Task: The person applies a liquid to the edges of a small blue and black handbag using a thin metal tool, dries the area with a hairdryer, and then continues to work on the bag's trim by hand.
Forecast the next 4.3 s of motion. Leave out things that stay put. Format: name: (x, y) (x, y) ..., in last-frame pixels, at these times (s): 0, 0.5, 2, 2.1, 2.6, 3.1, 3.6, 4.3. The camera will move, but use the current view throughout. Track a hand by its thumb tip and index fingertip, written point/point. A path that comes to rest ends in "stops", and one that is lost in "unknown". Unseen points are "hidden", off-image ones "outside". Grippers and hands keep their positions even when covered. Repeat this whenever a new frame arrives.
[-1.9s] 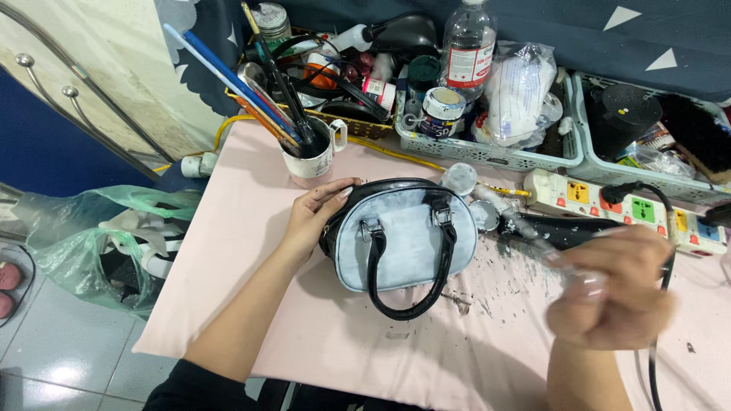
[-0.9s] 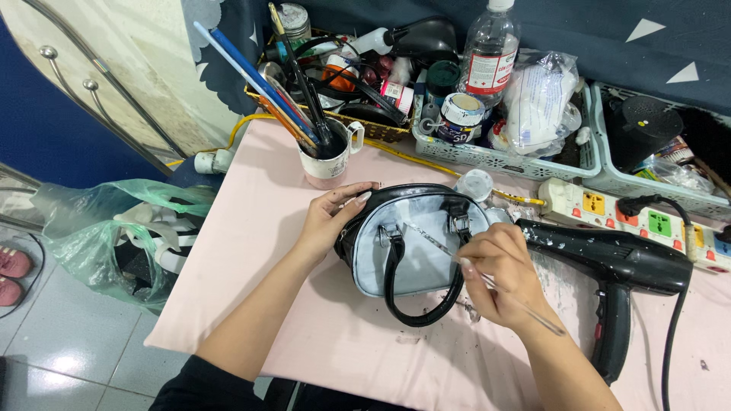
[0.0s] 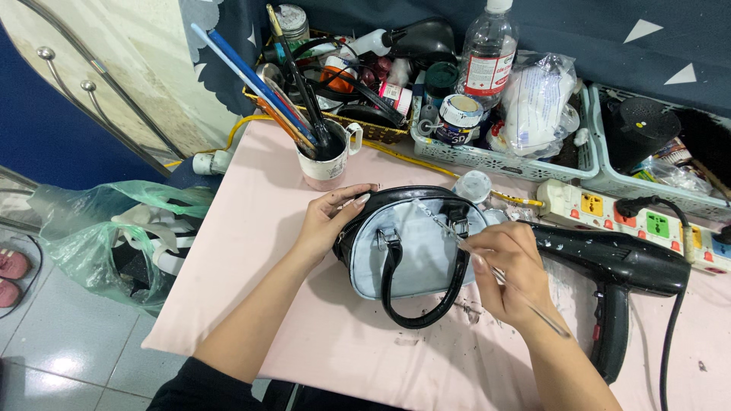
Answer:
thin silvery paintbrush: (490, 266) (495, 271) (501, 268) (514, 270) (506, 262) (502, 258) (509, 254) (495, 273)
right hand: (474, 251)/(483, 253) (476, 249)/(486, 257) (480, 249)/(489, 256) (494, 240)/(507, 253) (488, 242)/(498, 249) (485, 242)/(493, 248) (492, 231)/(501, 238) (475, 254)/(482, 256)

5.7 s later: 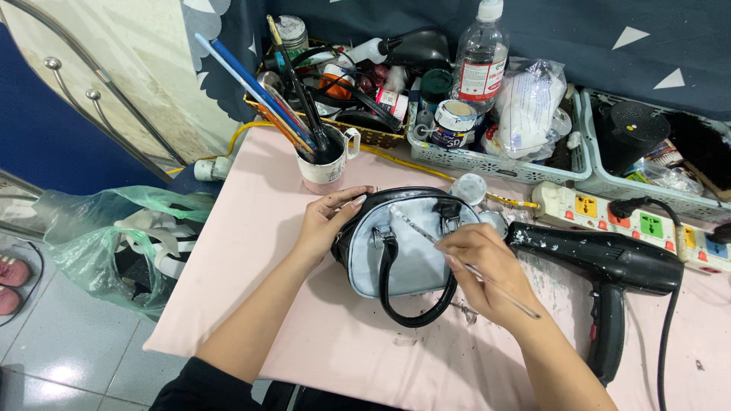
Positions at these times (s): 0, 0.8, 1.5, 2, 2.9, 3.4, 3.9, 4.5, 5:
thin silvery paintbrush: (466, 264) (477, 267) (490, 264) (496, 265) (518, 272) (481, 307) stops
black hair dryer: (611, 265) (611, 265) (611, 265) (611, 265) (611, 265) (615, 263) (619, 263) (653, 181) (641, 214)
right hand: (451, 260)/(458, 258) (458, 258)/(464, 258) (470, 247)/(479, 256) (473, 248)/(483, 253) (515, 288)/(510, 270) (599, 288)/(622, 287) (593, 307)/(609, 300) (626, 245)/(656, 222) (607, 247)/(641, 227)

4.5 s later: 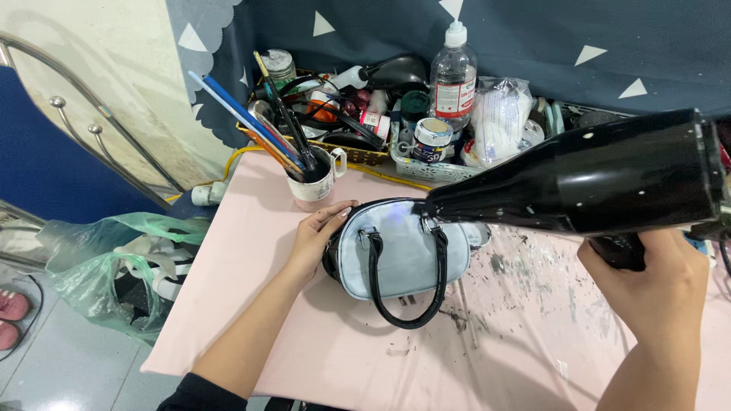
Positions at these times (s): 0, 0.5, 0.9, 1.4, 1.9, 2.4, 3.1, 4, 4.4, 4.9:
black hair dryer: (605, 183) (599, 212) (600, 226) (607, 247) (603, 244) (610, 240) (606, 236) (597, 246) (613, 235) (598, 243)
right hand: (590, 242)/(612, 219) (575, 245)/(601, 225) (587, 248)/(617, 226) (596, 258)/(624, 237) (597, 260)/(624, 239) (597, 261)/(625, 242) (597, 256)/(626, 236) (607, 264)/(630, 245) stops

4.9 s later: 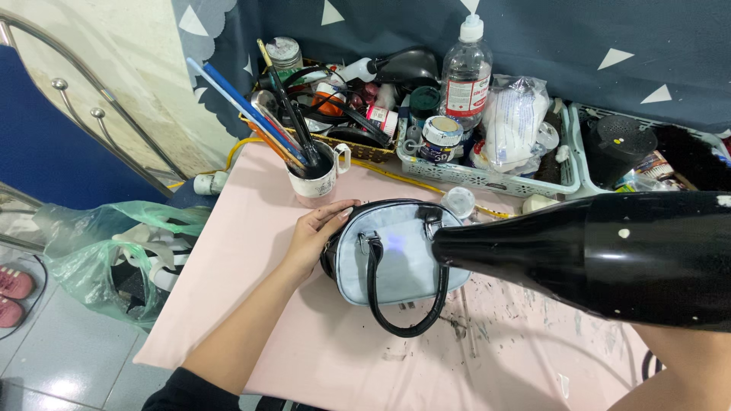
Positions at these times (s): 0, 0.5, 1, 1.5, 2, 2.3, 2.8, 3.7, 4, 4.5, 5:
small blue and black handbag: (395, 253) (395, 253) (396, 252) (394, 252) (396, 251) (397, 253) (396, 254) (398, 253) (395, 253) (392, 264) (388, 289)
black hair dryer: (611, 258) (630, 250) (630, 243) (626, 254) (634, 248) (647, 248) (623, 260) (648, 282) (637, 236) (618, 273) (600, 286)
left hand: (345, 216)/(355, 204) (345, 216)/(355, 204) (346, 214)/(355, 203) (345, 215)/(354, 203) (346, 215)/(355, 204) (346, 216)/(355, 204) (345, 216)/(354, 204) (347, 216)/(356, 204) (346, 216)/(355, 205) (347, 226)/(364, 228) (359, 241)/(373, 237)
right hand: (620, 281)/(643, 262) (630, 282)/(646, 262) (637, 281)/(649, 261) (644, 284)/(648, 264) (653, 291)/(648, 275) (655, 303)/(646, 293) (631, 318)/(636, 292) (638, 297)/(663, 270) (613, 279)/(633, 252) (597, 319)/(605, 320) (586, 317)/(620, 317)

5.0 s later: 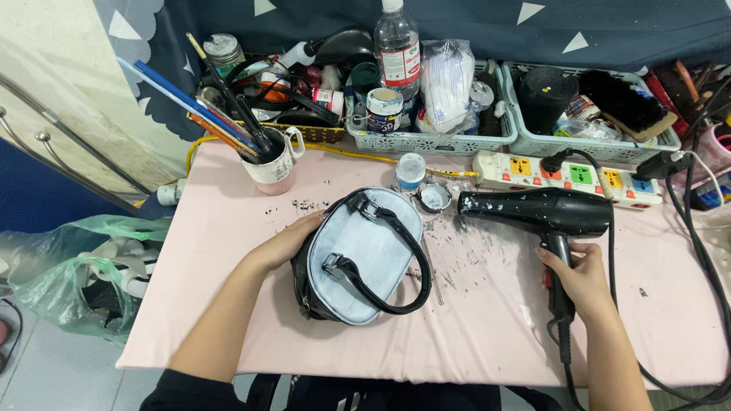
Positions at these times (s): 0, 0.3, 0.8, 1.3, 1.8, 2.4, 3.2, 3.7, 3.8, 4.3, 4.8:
small blue and black handbag: (358, 257) (360, 230) (348, 199) (347, 218) (358, 231) (364, 238) stops
thin silvery paintbrush: (432, 269) (432, 269) (425, 242) (468, 232) (493, 228) (473, 199) (474, 209) (468, 213) (467, 213) (494, 209) (373, 166)
left hand: (322, 215)/(337, 211) (313, 200)/(331, 194) (303, 192)/(322, 186) (306, 188)/(326, 185) (341, 184)/(338, 193) (357, 191)/(368, 186) (356, 190)/(364, 186) (359, 185)/(361, 184) stops
right hand: (540, 251)/(571, 246) (553, 243)/(580, 228) (421, 261)/(433, 242) (474, 241)/(463, 224) (479, 225)/(482, 219) (468, 201)/(475, 203) (465, 207)/(471, 208) (464, 209)/(466, 209) (462, 210)/(465, 209) (488, 204)/(495, 202) (387, 183)/(384, 178)

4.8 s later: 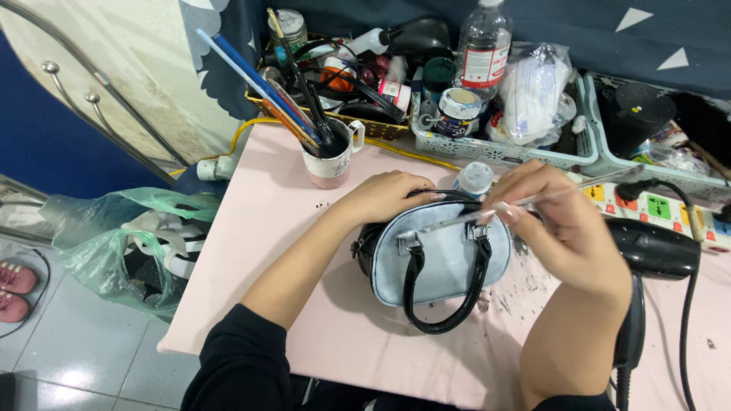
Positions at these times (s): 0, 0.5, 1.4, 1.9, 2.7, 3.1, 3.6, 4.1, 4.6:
thin silvery paintbrush: (520, 202) (488, 200) (484, 205) (472, 214) (469, 221) (481, 208) (475, 222) (489, 225) (490, 226)
right hand: (502, 212)/(503, 207) (469, 206)/(473, 202) (461, 216)/(462, 211) (457, 221)/(458, 216) (456, 221)/(456, 215) (460, 218)/(465, 213) (460, 227)/(463, 219) (468, 227)/(473, 219) (466, 230)/(475, 220)

